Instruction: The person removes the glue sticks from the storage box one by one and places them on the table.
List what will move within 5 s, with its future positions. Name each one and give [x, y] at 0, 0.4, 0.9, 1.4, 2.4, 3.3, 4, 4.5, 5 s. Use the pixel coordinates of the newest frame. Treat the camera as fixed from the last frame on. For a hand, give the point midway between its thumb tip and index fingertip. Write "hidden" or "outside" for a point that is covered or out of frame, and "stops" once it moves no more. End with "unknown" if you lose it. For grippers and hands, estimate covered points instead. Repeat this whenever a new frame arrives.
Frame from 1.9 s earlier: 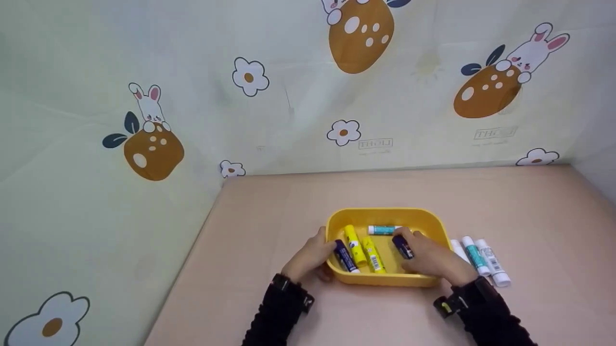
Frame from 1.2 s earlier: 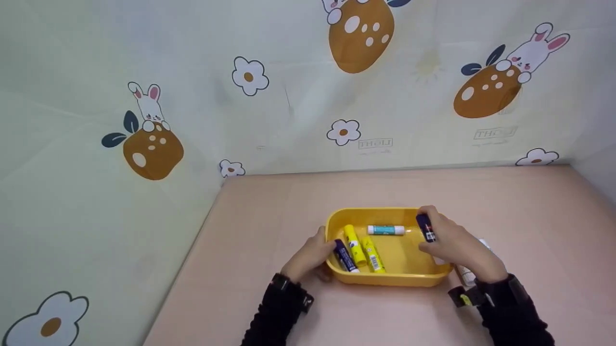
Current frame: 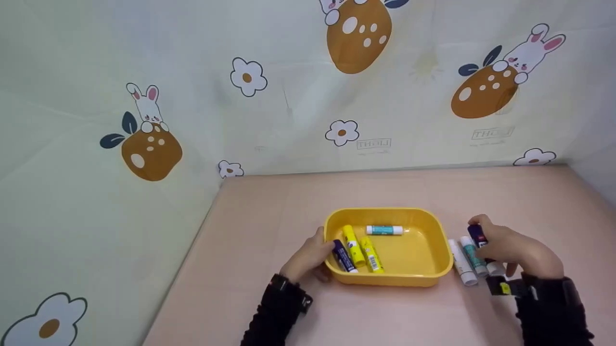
navy glue stick with white base: [481, 242] [490, 241] [494, 244] [492, 246] [496, 249] [498, 250] [498, 252] [498, 253] [505, 261]
right hand: [469, 242] [477, 242] [481, 244] [481, 248] [484, 250] [489, 251] [487, 254] [486, 250] [462, 227]

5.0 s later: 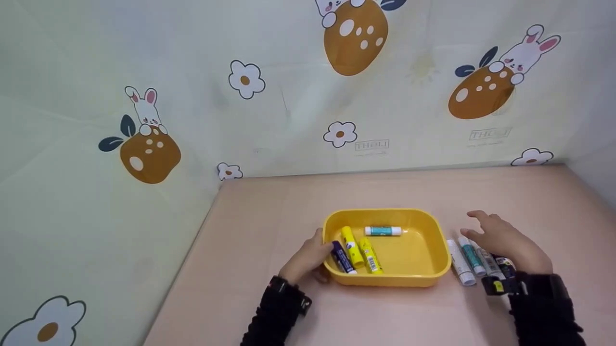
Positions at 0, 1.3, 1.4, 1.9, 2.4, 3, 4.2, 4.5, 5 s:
left hand: [328, 242] [328, 241] [328, 241] [328, 241] [325, 229] [351, 236] [359, 250] stops
right hand: [460, 227] [426, 232] stops

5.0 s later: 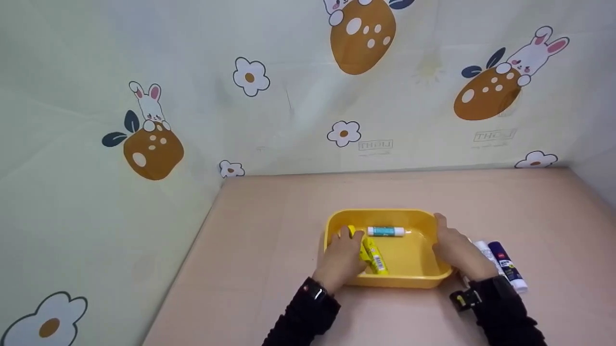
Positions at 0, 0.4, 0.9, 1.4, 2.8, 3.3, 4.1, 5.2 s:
navy glue stick with white base: hidden [362, 268] [364, 268] [363, 267] [317, 239] [303, 261] stops
left hand: [360, 251] [364, 255] [366, 253] [363, 248] [315, 213] [309, 236] [302, 253] [301, 254]

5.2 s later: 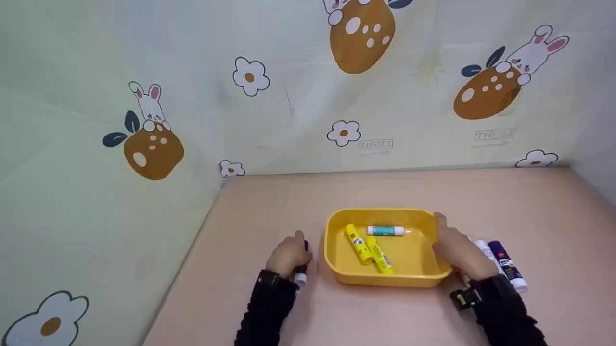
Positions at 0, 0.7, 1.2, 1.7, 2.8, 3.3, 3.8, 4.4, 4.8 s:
left hand: [301, 253] [307, 228] [344, 234] [357, 254] [367, 255] [364, 255] [360, 261] [356, 261] [353, 252]

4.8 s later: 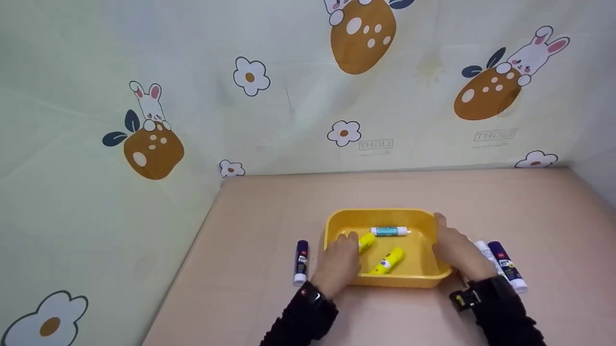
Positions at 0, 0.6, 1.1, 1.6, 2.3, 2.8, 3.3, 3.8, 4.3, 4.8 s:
yellow glue stick: [360, 246] [346, 224] [333, 226] [296, 233] [291, 247] [293, 257] stops
left hand: [353, 252] [354, 228] [333, 218] [297, 228] [288, 244] [289, 250] [300, 247] [303, 249] [304, 248] [305, 236]

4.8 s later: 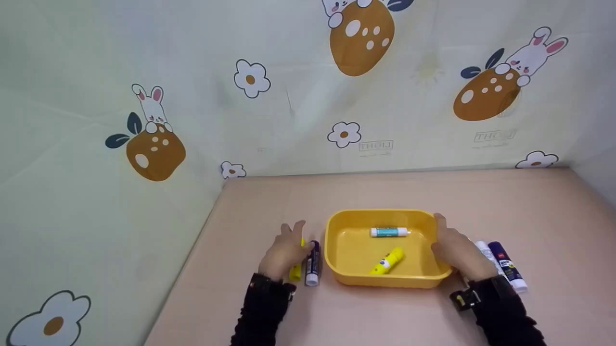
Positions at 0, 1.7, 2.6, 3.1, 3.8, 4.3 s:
yellow glue stick: [388, 261] [388, 261] [388, 260] [387, 262] [378, 248] [369, 220]
left hand: [306, 236] [378, 259] [378, 265] [376, 267] [378, 245] [364, 219]

